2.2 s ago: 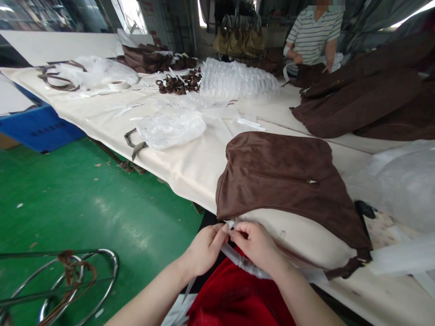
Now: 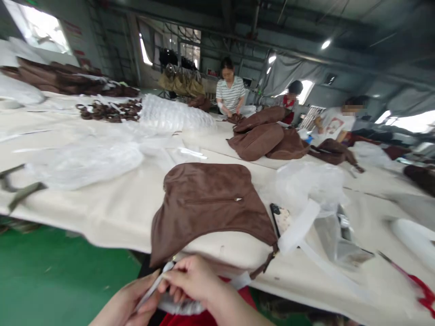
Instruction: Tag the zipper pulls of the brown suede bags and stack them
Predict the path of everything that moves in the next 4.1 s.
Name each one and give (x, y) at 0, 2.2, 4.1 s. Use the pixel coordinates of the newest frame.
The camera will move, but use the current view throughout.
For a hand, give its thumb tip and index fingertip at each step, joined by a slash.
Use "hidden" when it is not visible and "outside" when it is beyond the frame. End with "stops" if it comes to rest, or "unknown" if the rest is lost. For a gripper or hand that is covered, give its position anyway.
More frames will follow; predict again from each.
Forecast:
brown suede bag: (207, 204) (186, 180) hidden
white paper strip: (151, 289) (196, 243) (269, 284)
white paper strip: hidden (307, 226) (374, 251)
left hand: (162, 267)/(163, 293) (237, 200)/(233, 191) unknown
right hand: (161, 273)/(167, 289) (301, 251)/(295, 245) (365, 280)/(361, 275)

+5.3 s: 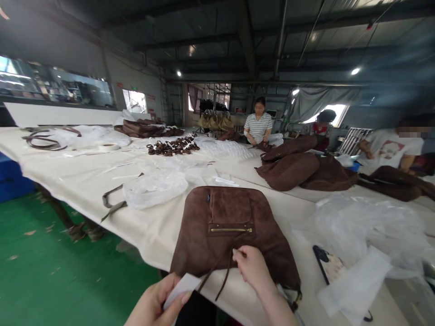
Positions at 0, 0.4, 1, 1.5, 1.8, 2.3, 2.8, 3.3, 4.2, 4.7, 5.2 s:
white paper strip: (180, 290) (184, 310) outside outside outside outside outside outside (222, 298) (238, 275) (255, 260)
left hand: (191, 292)/(189, 298) (195, 304)/(183, 319) outside outside outside outside outside outside (225, 295)/(212, 321) (234, 263)/(225, 282) (252, 248)/(245, 272)
right hand: (236, 250)/(235, 263) (234, 243)/(235, 253) (250, 293)/(250, 290) (247, 273)/(249, 274) (246, 277)/(247, 278) (244, 275)/(244, 276) (249, 271)/(248, 273) (249, 269)/(249, 272) (239, 279)/(234, 277) (251, 262)/(250, 261) (256, 260)/(248, 254)

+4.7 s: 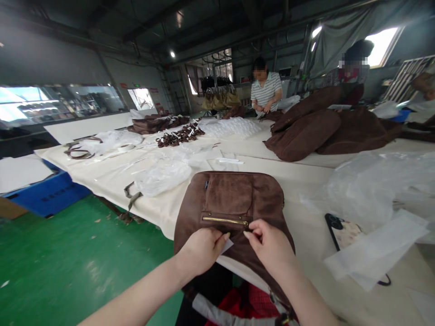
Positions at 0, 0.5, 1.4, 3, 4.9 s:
white paper strip: (226, 244) (244, 231) (234, 266) (240, 225) (216, 264)
left hand: (228, 234)/(222, 249) (247, 220)/(242, 241) (244, 228)/(242, 241) (234, 241)/(241, 230) (240, 232)/(239, 238)
right hand: (246, 232)/(247, 231) (251, 230)/(244, 226) (251, 230)/(245, 227) (239, 223)/(241, 235) outside

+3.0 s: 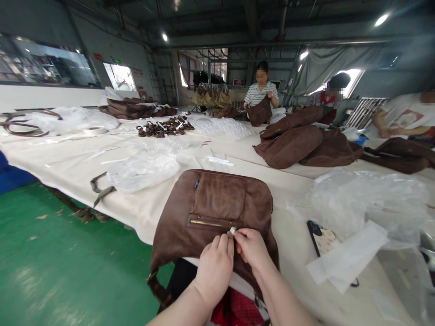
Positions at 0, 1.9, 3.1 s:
white paper strip: (232, 232) (206, 275) (212, 301)
left hand: (226, 249)/(233, 236) (234, 240)/(231, 246) (233, 249)/(231, 260)
right hand: (233, 230)/(233, 243) outside (231, 248)/(228, 256)

